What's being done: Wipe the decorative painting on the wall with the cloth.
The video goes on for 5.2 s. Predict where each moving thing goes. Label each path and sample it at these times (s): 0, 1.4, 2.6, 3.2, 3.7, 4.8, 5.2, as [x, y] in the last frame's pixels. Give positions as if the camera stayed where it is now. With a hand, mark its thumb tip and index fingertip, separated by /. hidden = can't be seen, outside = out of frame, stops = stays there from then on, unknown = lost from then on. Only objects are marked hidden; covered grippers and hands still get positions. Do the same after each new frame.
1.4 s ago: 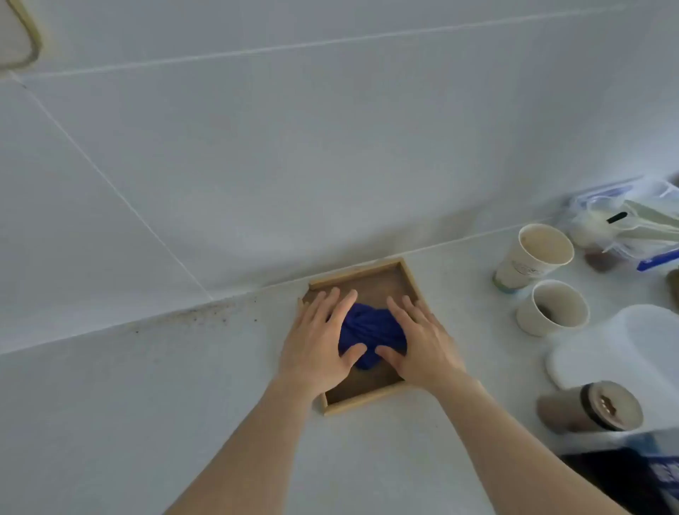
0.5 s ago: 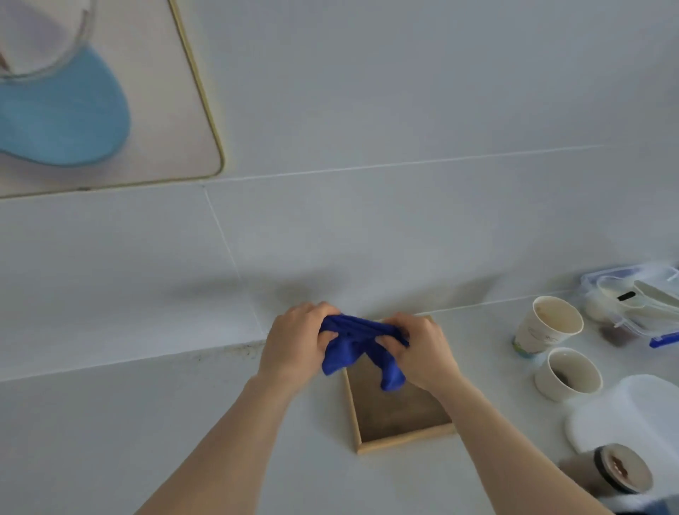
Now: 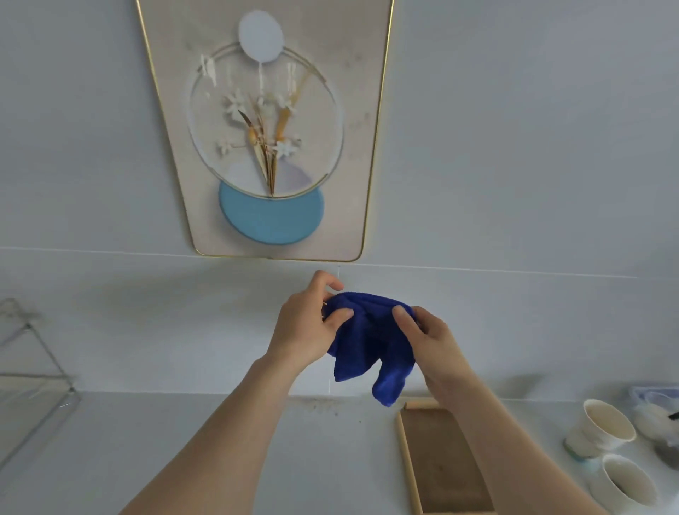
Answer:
blue cloth: [371, 338] [376, 49] [357, 167] [358, 216] [336, 10] [335, 116] [356, 165]
left hand: [345, 309]/[341, 290] [310, 168]/[281, 106] [310, 172]/[283, 110] [311, 171]/[282, 110] [312, 174]/[286, 113] [313, 171]/[284, 111] [296, 180]/[282, 107]
right hand: [396, 310]/[390, 324] [369, 76]/[391, 22] [372, 202]/[350, 172] [361, 199]/[343, 186] [339, 17]/outside [356, 140]/[324, 119] [393, 209]/[345, 174]

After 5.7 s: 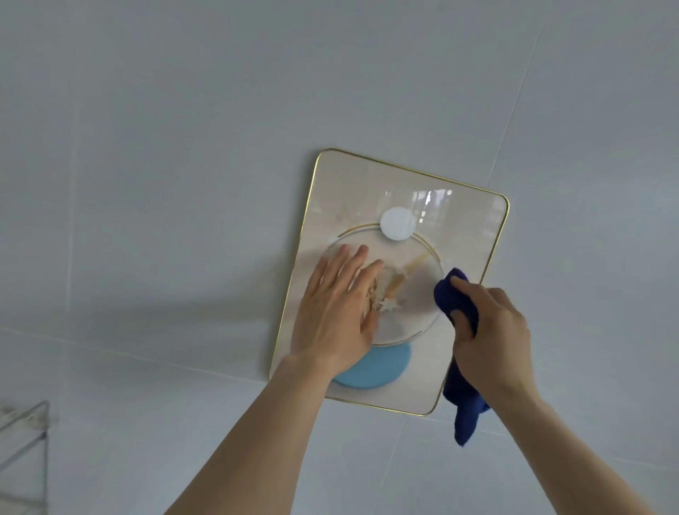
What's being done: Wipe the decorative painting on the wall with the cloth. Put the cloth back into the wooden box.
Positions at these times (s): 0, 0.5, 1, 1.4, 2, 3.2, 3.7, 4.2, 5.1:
blue cloth: [458, 340] [354, 176] [348, 187] [347, 194] [343, 211] [342, 312] outside outside outside
left hand: [376, 303]/[380, 254] [340, 284]/[303, 205] [342, 287]/[302, 214] [340, 289]/[301, 213] [338, 291]/[300, 213] [324, 325]/[299, 231] [317, 395]/[299, 328] outside outside
right hand: [466, 317]/[457, 281] [368, 196]/[359, 150] [345, 208]/[338, 177] [352, 218]/[336, 189] [353, 233]/[333, 210] [364, 331]/[337, 321] [388, 473]/[353, 448] outside outside

